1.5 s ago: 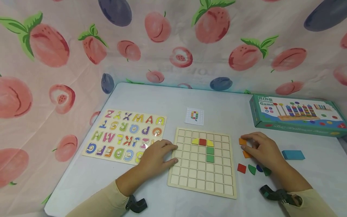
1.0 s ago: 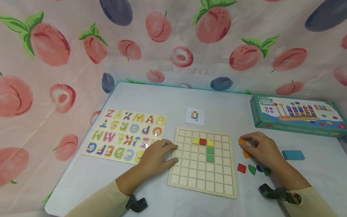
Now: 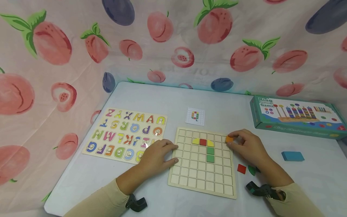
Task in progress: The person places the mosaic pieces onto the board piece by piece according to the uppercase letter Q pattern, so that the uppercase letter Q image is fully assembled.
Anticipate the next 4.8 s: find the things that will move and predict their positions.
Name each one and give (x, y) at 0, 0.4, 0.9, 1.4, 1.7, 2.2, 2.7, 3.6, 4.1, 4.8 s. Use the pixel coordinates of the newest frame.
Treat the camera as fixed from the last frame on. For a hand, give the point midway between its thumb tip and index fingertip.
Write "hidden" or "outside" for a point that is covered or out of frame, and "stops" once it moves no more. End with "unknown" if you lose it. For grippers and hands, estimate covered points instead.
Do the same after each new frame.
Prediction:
orange square tile: (229, 139) (217, 141) (201, 145) (196, 148) stops
right hand: (228, 140) (216, 141) (200, 146) (195, 148) (195, 149) (195, 150) (196, 148) (210, 152) (224, 151) (242, 153)

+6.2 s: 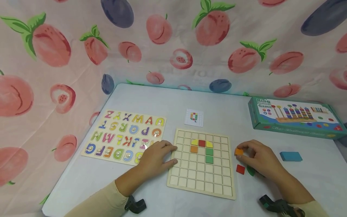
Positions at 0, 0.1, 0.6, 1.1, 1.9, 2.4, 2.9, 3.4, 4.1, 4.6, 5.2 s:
orange square tile: (239, 152) (236, 151) (221, 150) (204, 151) (194, 156) stops
right hand: (237, 152) (234, 151) (220, 150) (203, 152) (195, 159) (194, 160) (196, 157) (208, 157) (236, 162) (246, 167) (249, 172)

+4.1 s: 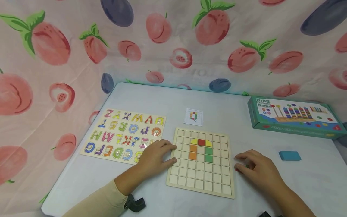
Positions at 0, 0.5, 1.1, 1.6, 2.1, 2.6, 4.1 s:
green quarter-circle tile: (250, 169) (250, 169) (251, 169) (246, 166) (234, 161) (213, 160) (192, 163)
right hand: (235, 161) (245, 166) (248, 171) (244, 167) (232, 162) (212, 162) (194, 166)

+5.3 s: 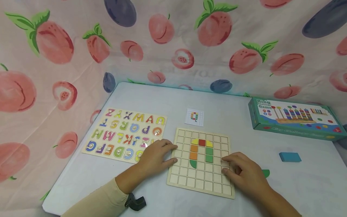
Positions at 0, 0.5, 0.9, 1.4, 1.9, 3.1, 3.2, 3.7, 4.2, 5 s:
red square tile: (239, 169) (239, 169) (240, 169) (240, 168) (235, 164) (201, 165) stops
right hand: (223, 165) (233, 169) (238, 169) (238, 168) (233, 164) (200, 168) (200, 168) (208, 169) (237, 167) (262, 174)

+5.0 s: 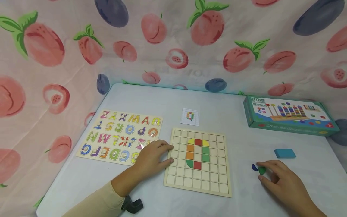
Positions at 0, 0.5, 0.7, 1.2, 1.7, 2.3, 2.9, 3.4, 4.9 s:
green quarter-circle tile: (262, 171) (262, 171) (262, 171) (252, 167) (232, 164) (211, 158) (205, 161) (204, 159) (204, 156)
wooden grid mosaic board: (198, 161) (198, 161) (198, 161) (198, 161) (198, 161) (198, 156) (198, 156) (198, 155) (197, 152)
right hand: (257, 171) (260, 172) (260, 172) (250, 167) (230, 164) (210, 159) (205, 162) (205, 160) (247, 164)

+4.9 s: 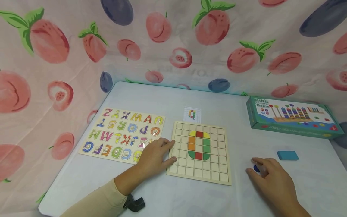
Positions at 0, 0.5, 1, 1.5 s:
dark blue semicircle tile: (256, 169) (256, 168) (244, 164) hidden
right hand: (250, 165) (257, 168) (244, 166) unknown

